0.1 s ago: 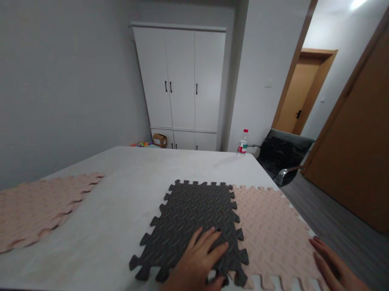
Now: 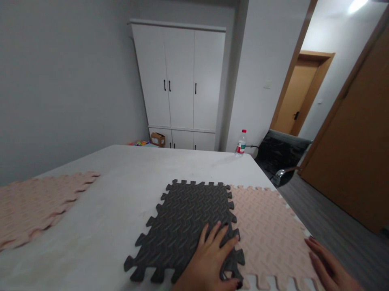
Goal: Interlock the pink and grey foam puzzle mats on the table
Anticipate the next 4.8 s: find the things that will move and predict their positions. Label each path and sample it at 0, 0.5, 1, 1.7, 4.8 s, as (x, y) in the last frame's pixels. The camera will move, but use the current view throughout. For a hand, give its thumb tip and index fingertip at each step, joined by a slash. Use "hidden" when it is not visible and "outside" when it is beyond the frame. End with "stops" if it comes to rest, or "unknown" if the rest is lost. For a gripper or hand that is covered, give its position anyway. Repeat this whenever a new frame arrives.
dark grey foam puzzle mat: (191, 221) (185, 220) (181, 223) (183, 215) (183, 215)
pink foam puzzle mat: (38, 204) (38, 204) (38, 204) (38, 204) (252, 170)
left hand: (230, 288)/(237, 241) (217, 288)/(227, 235) outside/(224, 242) (220, 263)/(226, 236) (226, 182)/(223, 180)
right hand: (313, 259)/(308, 243) (315, 259)/(309, 243) (315, 256)/(309, 242) (256, 203)/(254, 185) (281, 170)/(276, 173)

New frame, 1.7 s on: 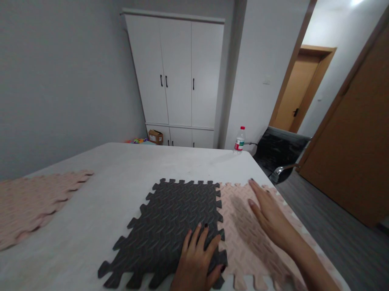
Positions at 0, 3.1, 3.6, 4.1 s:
pink foam puzzle mat: (32, 202) (249, 167) (238, 167) (239, 167)
left hand: (214, 262)/(220, 235) (222, 180)/(219, 177) (224, 180)/(220, 174) (225, 181)/(222, 176)
right hand: (252, 201)/(250, 183) (279, 166)/(274, 170) (260, 175)/(261, 170) (263, 175)/(263, 170)

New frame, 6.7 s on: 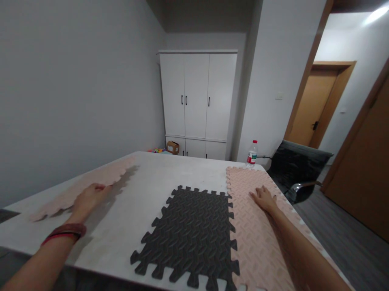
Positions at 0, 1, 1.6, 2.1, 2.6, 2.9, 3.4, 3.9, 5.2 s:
pink foam puzzle mat: (91, 184) (206, 177) stops
left hand: (115, 182)/(110, 185) (185, 183)/(183, 182) (185, 184)/(183, 182) (185, 184)/(182, 182) (186, 185)/(183, 182) (184, 184)/(187, 179) (186, 185)/(188, 180) (190, 186)/(188, 180) (201, 170)/(198, 168)
right hand: (250, 192)/(254, 189) (226, 179)/(226, 178) (225, 180)/(226, 179) (224, 182)/(225, 180) (214, 179)/(214, 178) (190, 183)/(195, 176) (203, 182)/(205, 174) (207, 185)/(210, 179) (274, 195)/(276, 190)

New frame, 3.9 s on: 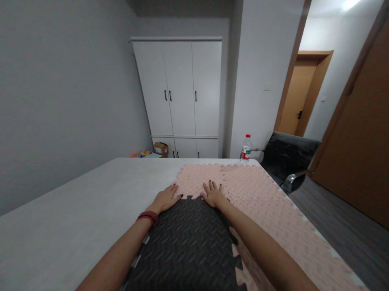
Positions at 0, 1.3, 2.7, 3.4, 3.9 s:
left hand: (182, 196)/(179, 188) (193, 175)/(190, 172) (219, 190)/(221, 182) (224, 199)/(221, 187) (189, 199)/(186, 189)
right hand: (201, 192)/(205, 184) (274, 193)/(275, 187) (274, 194)/(275, 186) (275, 194)/(275, 187) (276, 194)/(278, 188)

